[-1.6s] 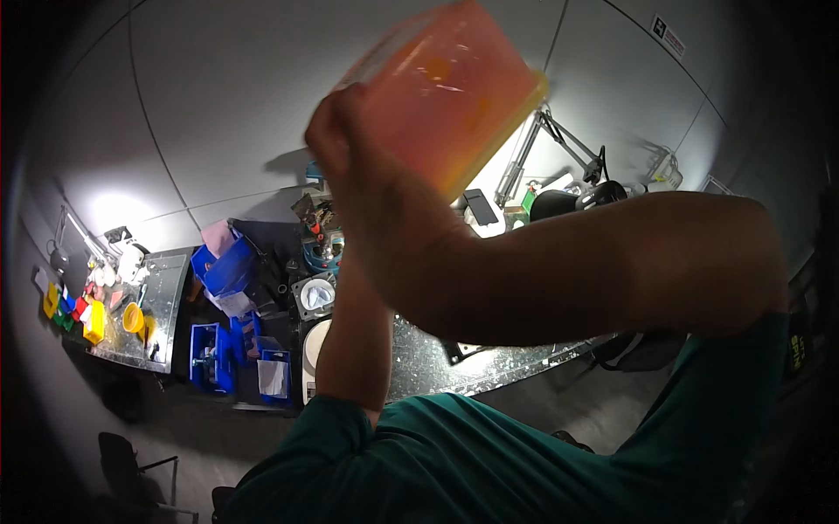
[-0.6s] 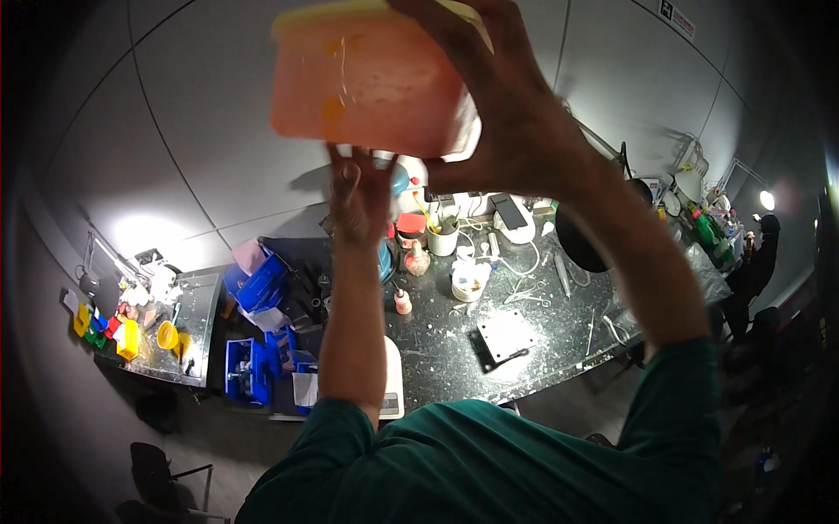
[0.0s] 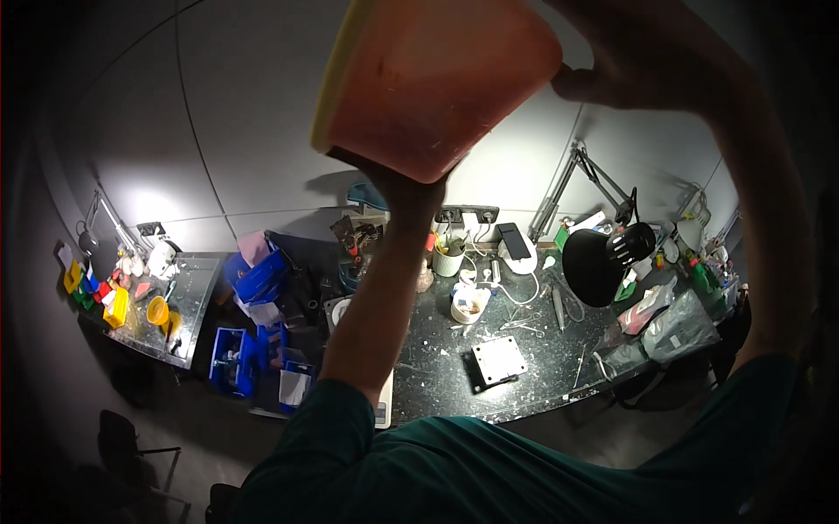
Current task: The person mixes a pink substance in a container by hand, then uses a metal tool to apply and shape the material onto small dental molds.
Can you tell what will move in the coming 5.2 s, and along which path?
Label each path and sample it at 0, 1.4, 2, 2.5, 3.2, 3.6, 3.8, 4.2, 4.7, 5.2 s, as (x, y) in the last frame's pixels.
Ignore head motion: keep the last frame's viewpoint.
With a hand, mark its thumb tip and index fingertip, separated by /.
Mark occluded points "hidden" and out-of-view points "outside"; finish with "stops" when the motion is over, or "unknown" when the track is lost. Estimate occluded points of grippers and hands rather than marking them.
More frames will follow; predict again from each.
clear plastic tub of pink granules: (439, 76) (459, 164) (446, 227) (444, 200) (441, 164) (492, 177) (482, 171) (358, 53) (514, 82) (477, 139)
yellow plastic lid: (338, 72) (467, 238) (474, 193) (484, 115) (433, 216) (524, 197) (536, 190) (548, 149) (576, 14) (515, 109)
left hand: (465, 136)/(345, 110) (424, 132)/(433, 150) (441, 245)/(459, 217) (393, 119)/(387, 34) (443, 112)/(441, 148) (461, 161)/(493, 172) (441, 164)/(486, 149) (362, 114)/(406, 82) (490, 109)/outside (503, 128)/(454, 93)
right hand: (537, 81)/outside (484, 144)/(490, 150) (414, 198)/(409, 150) (513, 99)/(623, 37) (499, 122)/(467, 155) (474, 124)/(489, 126) (424, 133)/(445, 104) (429, 122)/outside (487, 143)/(618, 77) (525, 159)/(524, 141)

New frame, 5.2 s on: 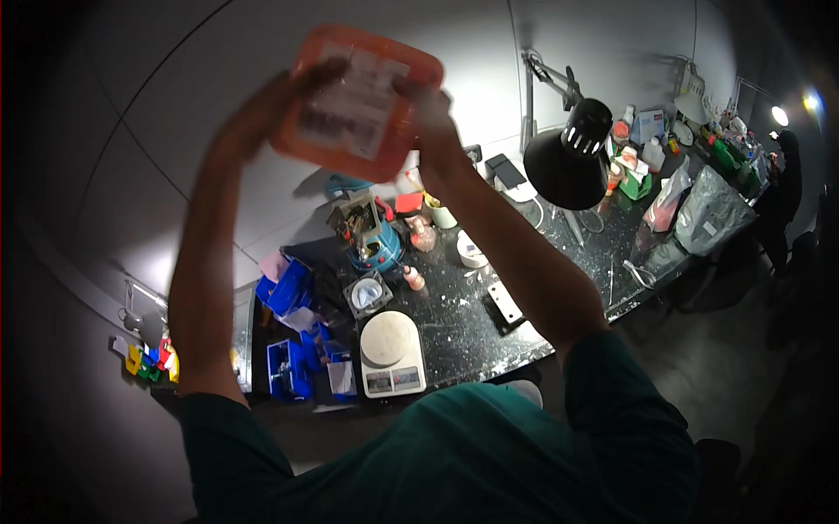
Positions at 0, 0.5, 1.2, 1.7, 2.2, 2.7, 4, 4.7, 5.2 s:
clear plastic tub of pink granules: (357, 102) (369, 199) (468, 359) (466, 350) (464, 341) stops
yellow plastic lid: (322, 73) (354, 135) (465, 325) (466, 340) (452, 336) (514, 360) (574, 296) stops
left hand: (351, 85)/(331, 73) (345, 208)/(339, 173) (441, 357)/(434, 327) (413, 330)/(425, 307) (430, 299)/(454, 310) (428, 315)/(440, 304) (456, 342)/(452, 322) (450, 327)/(454, 318) (452, 316)/(453, 311)
right hand: (397, 97)/(422, 77) (413, 217)/(443, 91) (498, 358)/(498, 325) (494, 328)/(480, 308) (452, 323)/(446, 308) (559, 344)/(550, 329) (472, 343)/(468, 324) (455, 330)/(462, 326) (462, 314)/(462, 315)

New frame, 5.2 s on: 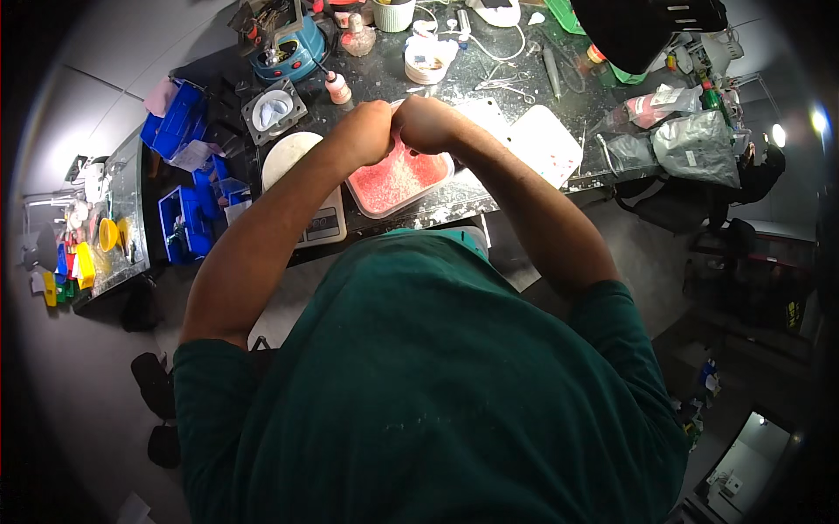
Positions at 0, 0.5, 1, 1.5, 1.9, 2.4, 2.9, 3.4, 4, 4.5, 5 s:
left hand: (390, 139)/(390, 132) (364, 196)/(363, 159) (376, 209)/(370, 161) (384, 188)/(381, 161) (383, 139)/(377, 132) (385, 128)/(380, 125) (373, 146)/(351, 150) (375, 152)/(362, 136) (370, 135)/(377, 135) (370, 107)/(369, 121) (367, 131)/(374, 130)
right hand: (402, 137)/(400, 138) (407, 186)/(403, 163) (392, 205)/(399, 179) (389, 177)/(386, 162) (387, 128)/(398, 130) (383, 124)/(397, 130) (385, 155)/(414, 134) (371, 161)/(385, 128) (371, 152)/(372, 146) (364, 120)/(381, 124) (380, 136)/(383, 132)

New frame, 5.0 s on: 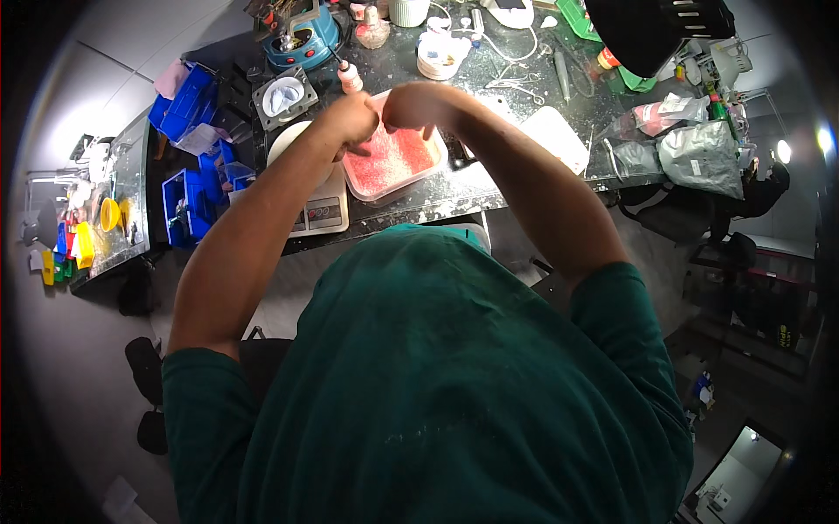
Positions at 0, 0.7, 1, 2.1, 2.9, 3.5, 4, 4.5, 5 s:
left hand: (377, 121)/(383, 121) (403, 155)/(404, 183) (391, 161)/(409, 180) (397, 109)/(409, 112) (390, 134)/(361, 141) (376, 123)/(371, 128) (386, 131)/(389, 130) (383, 111)/(395, 107) (386, 116)/(398, 112)
right hand: (389, 126)/(392, 124) (420, 187)/(422, 190) (398, 181)/(401, 190) (406, 121)/(400, 124) (404, 151)/(416, 146) (385, 127)/(397, 124) (389, 140)/(396, 132) (386, 104)/(399, 111) (400, 115)/(401, 118)

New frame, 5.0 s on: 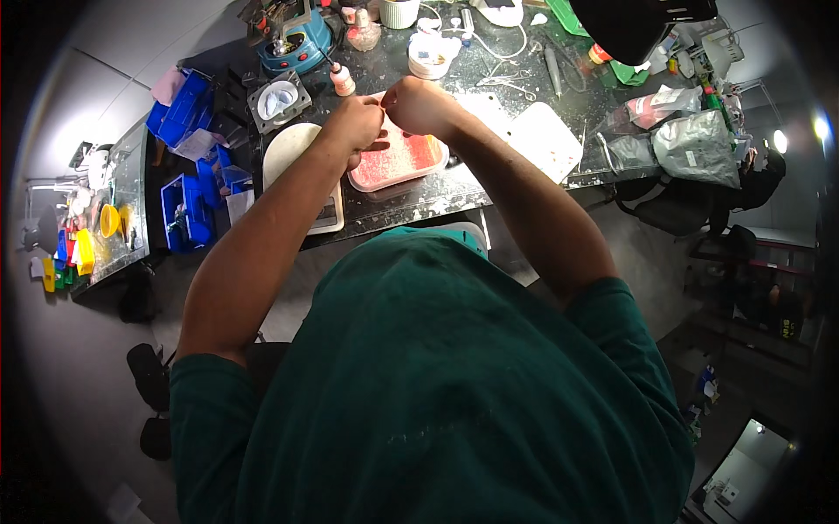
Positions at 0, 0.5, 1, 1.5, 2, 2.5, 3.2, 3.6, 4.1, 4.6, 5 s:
left hand: (379, 115)/(392, 111) (388, 135)/(399, 144) (377, 156)/(388, 154) (372, 122)/(380, 129) (393, 118)/(402, 117) (356, 155)/(335, 119) (358, 150)/(339, 112) (355, 147)/(339, 113) (351, 145)/(340, 116) (353, 141)/(339, 115) (364, 144)/(342, 112)
right hand: (393, 114)/(394, 116) (403, 160)/(405, 159) (386, 148)/(390, 155) (393, 129)/(395, 134) (396, 113)/(394, 121) (399, 131)/(405, 137) (369, 120)/(374, 133) (366, 157)/(360, 162) (362, 152)/(364, 159) (395, 129)/(387, 131) (378, 148)/(373, 148)

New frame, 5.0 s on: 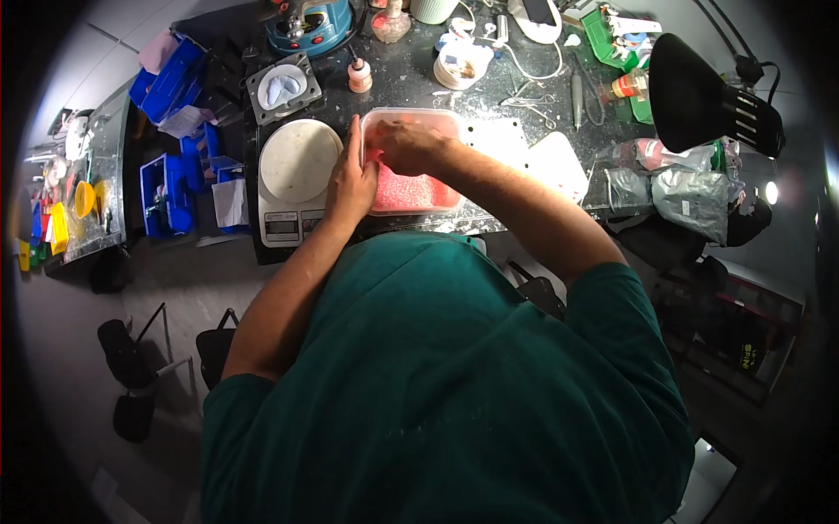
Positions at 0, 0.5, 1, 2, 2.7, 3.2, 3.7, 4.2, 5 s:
right hand: (386, 155)/(379, 153) (414, 172)/(420, 172) (399, 162)/(414, 176) (383, 156)/(375, 171) (409, 157)/(398, 150) (427, 140)/(425, 141) (409, 125)/(398, 129) (379, 152)/(384, 161) (411, 139)/(401, 141)

